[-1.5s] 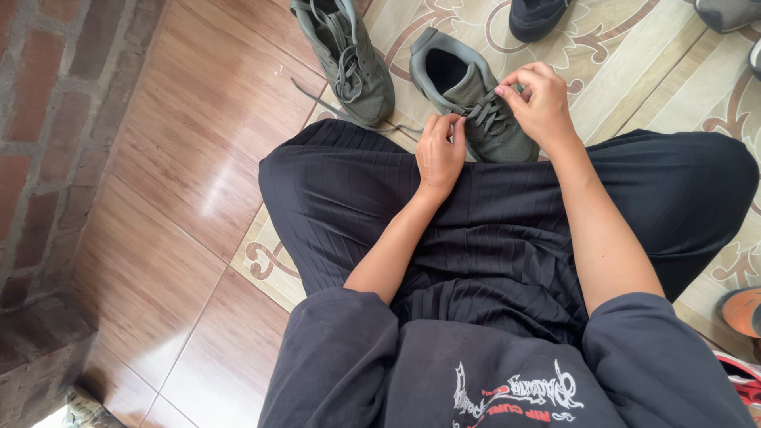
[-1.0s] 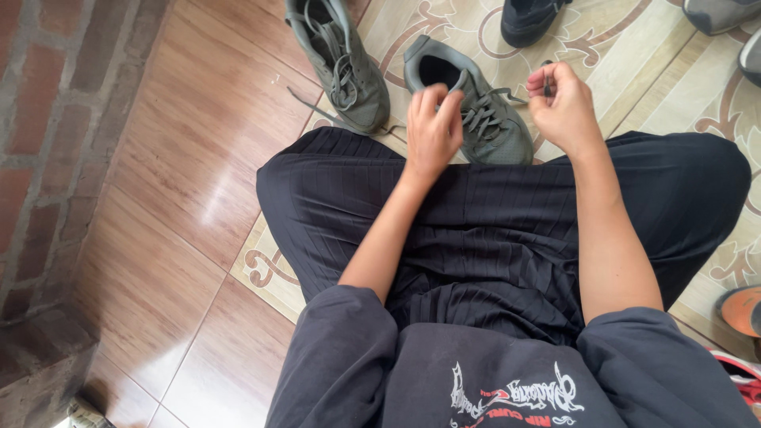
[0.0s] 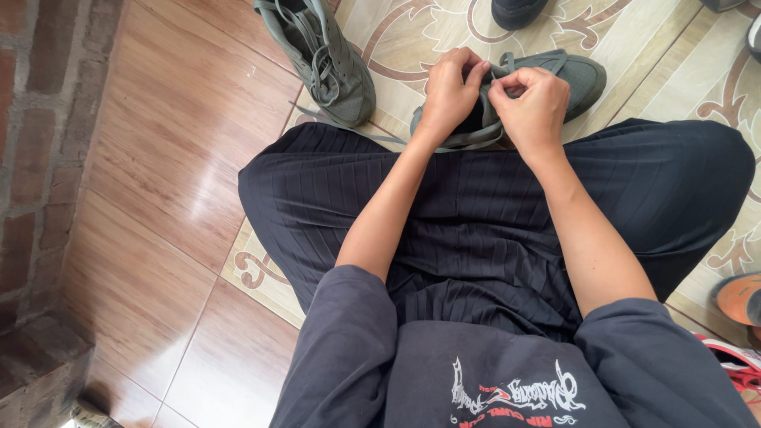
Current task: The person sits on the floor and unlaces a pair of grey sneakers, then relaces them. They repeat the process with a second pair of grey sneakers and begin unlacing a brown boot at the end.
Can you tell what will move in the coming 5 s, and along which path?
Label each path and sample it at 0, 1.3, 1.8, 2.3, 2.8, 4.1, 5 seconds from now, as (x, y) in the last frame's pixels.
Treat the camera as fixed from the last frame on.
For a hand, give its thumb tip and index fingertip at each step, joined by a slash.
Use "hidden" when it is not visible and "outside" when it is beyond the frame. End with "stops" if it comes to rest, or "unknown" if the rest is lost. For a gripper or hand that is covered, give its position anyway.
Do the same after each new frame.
grey-green sneaker: (511, 97) (488, 103) (474, 79) (468, 77) (468, 75) (471, 78) (474, 75)
left hand: (486, 64)/(476, 69) (484, 96)/(471, 95) (464, 65)/(461, 58) (460, 89)/(425, 54) (444, 98)/(423, 87) (464, 134)/(469, 126) (470, 108)/(462, 107)
right hand: (494, 82)/(500, 85) (506, 64)/(507, 64) outside unknown

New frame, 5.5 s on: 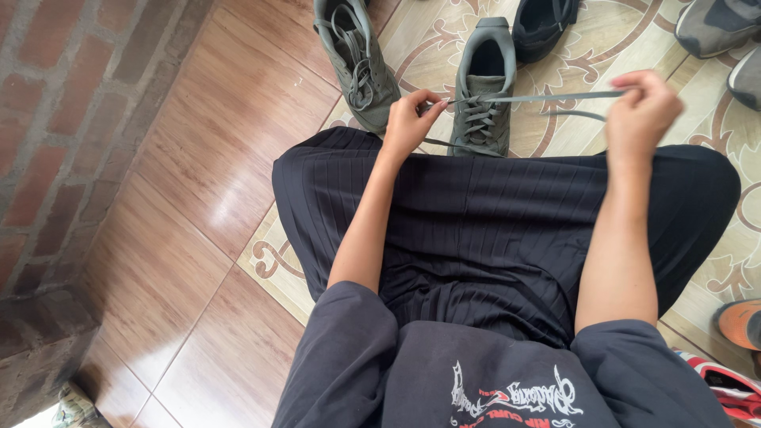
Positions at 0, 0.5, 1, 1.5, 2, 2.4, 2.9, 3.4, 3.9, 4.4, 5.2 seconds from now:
grey-green sneaker: (484, 90) (487, 85) (483, 84) (485, 83) (487, 79) (491, 74) (492, 76) (488, 84) stops
left hand: (445, 103)/(438, 102) (460, 107)/(459, 72) (447, 81)/(442, 92) (480, 101)/(483, 88) (484, 98)/(485, 86) (486, 101)/(491, 90) (487, 92)/(484, 87) (464, 83)/(463, 85) (455, 73)/(459, 80) (446, 72)/(442, 86) (422, 78)/(432, 87)
right hand: (636, 97)/(612, 86) (509, 105)/(521, 83) (533, 76)/(526, 83) (496, 90)/(504, 73) (501, 85)/(503, 76) (498, 99)/(491, 78) (490, 108)/(497, 96) (524, 96)/(529, 96) (534, 98)/(534, 92) (548, 104)/(549, 102) (559, 87)/(546, 66)

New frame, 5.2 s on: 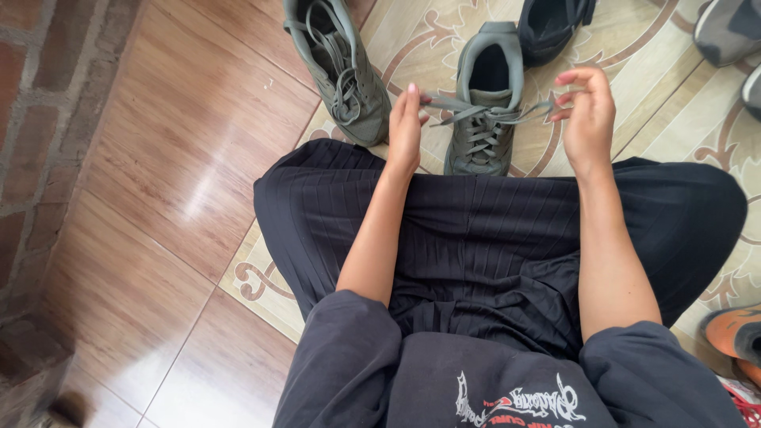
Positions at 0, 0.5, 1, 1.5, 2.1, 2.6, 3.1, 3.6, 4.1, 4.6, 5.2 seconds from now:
grey-green sneaker: (485, 102) (497, 105) (501, 91) (504, 43) outside outside outside outside outside outside (585, 47)
grey-green sneaker: (340, 74) (340, 74) (340, 74) (340, 74) (340, 74) (340, 74) (340, 74) (340, 74) (333, 37) (366, 63) (465, 123)
black sneaker: (553, 29) (553, 29) (553, 29) (553, 29) (553, 29) outside outside outside outside stops
grey-green shoelace: (345, 92) (345, 92) (345, 92) (345, 92) (345, 92) (345, 92) (345, 92) (345, 92) (345, 92) (345, 92) (471, 104)
left hand: (413, 91)/(424, 99) (438, 127)/(414, 120) (510, 148)/(474, 119) (484, 79)/(465, 52) (476, 12)/outside outside outside outside (301, 4)/outside (353, 89)/(336, 78) (454, 147)/(455, 133)
right hand: (569, 107)/(556, 85) (514, 131)/(523, 104) (516, 139)/(514, 116) (517, 116)/(519, 89) (546, 73)/(562, 22) (566, 14)/outside outside outside (494, 55)/outside (489, 28)/outside (487, 157)/(500, 140)

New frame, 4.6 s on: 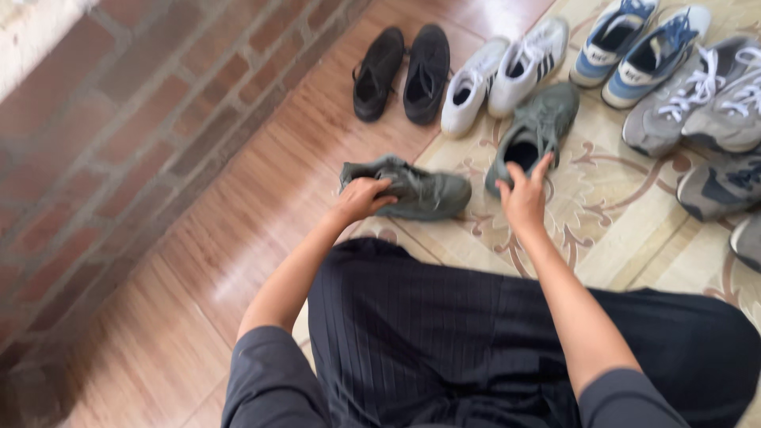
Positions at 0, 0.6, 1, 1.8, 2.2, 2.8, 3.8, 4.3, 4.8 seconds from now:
grey-green sneaker: (534, 138) (549, 186) stops
grey-green sneaker: (407, 190) (474, 243) (490, 250) (476, 224) (476, 224) (476, 224) (476, 224) (476, 224) (474, 239)
grey-green shoelace: (416, 184) (481, 240) (527, 232) (516, 266) (545, 233) (512, 287) (572, 268) (585, 279) (589, 290)
left hand: (394, 204)/(384, 195) (464, 261)/(466, 249) (462, 254)/(467, 229) (513, 279)/(519, 252) (378, 228)/(380, 225) (446, 288)/(447, 285) (446, 268)/(444, 265) (482, 274)/(467, 256) (481, 277)/(450, 238)
right hand: (497, 186)/(507, 166) (490, 272)/(501, 261) (594, 245)/(594, 241) (531, 281)/(534, 264) (683, 260)/(680, 252) (514, 297)/(516, 269) (621, 262)/(636, 249) (510, 275)/(506, 270) (494, 265)/(496, 259)

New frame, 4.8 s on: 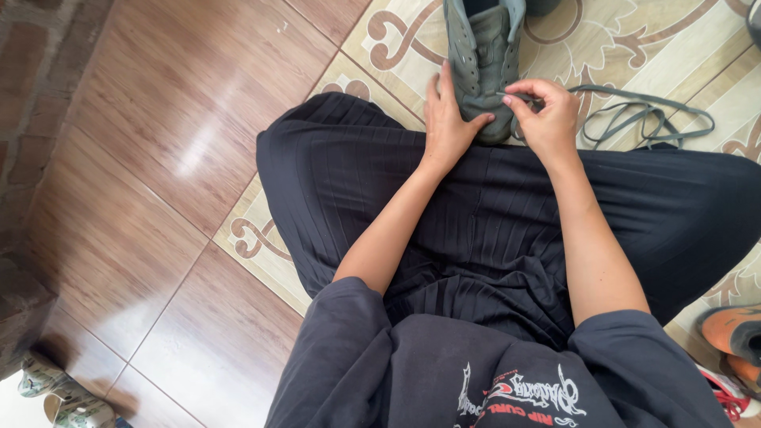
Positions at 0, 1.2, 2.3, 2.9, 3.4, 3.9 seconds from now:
grey-green sneaker: (484, 65) (496, 97) (499, 100) (502, 100) (509, 94) (521, 102)
grey-green shoelace: (636, 117) (630, 120) (629, 122) (635, 121) (637, 121) (381, 93)
left hand: (489, 117)/(447, 63) (494, 105)/(495, 97) (493, 107)/(496, 99) (492, 104)/(494, 96) (361, 80)/(365, 76) outside
right hand: (509, 98)/(513, 89) (516, 108)/(518, 106) (513, 109)/(507, 100) (502, 117)/(510, 102) (497, 113)/(510, 94) (505, 119)/(517, 98)

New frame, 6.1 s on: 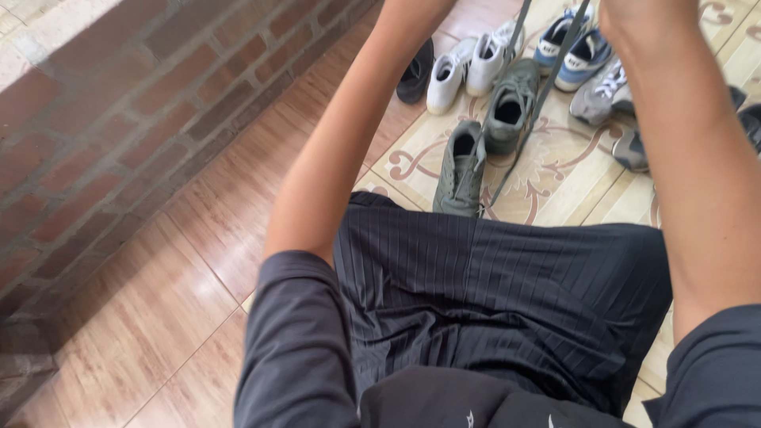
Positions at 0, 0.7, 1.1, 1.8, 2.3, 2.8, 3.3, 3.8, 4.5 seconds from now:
grey-green sneaker: (461, 170) (463, 185) (468, 205) (461, 171) (461, 171) (461, 171) (461, 171) (456, 173) (459, 184)
grey-green shoelace: (537, 101) hidden hidden (475, 186) (496, 196) (491, 195) (486, 198) (500, 205) (519, 213)
left hand: (477, 17)/outside (468, 236)/(443, 190) (475, 256)/(449, 212) (419, 107)/(429, 108) (392, 160)/(393, 158) (463, 195)/(464, 198) (460, 200)/(458, 203) (436, 202)/(453, 189) (445, 206)/(451, 201)

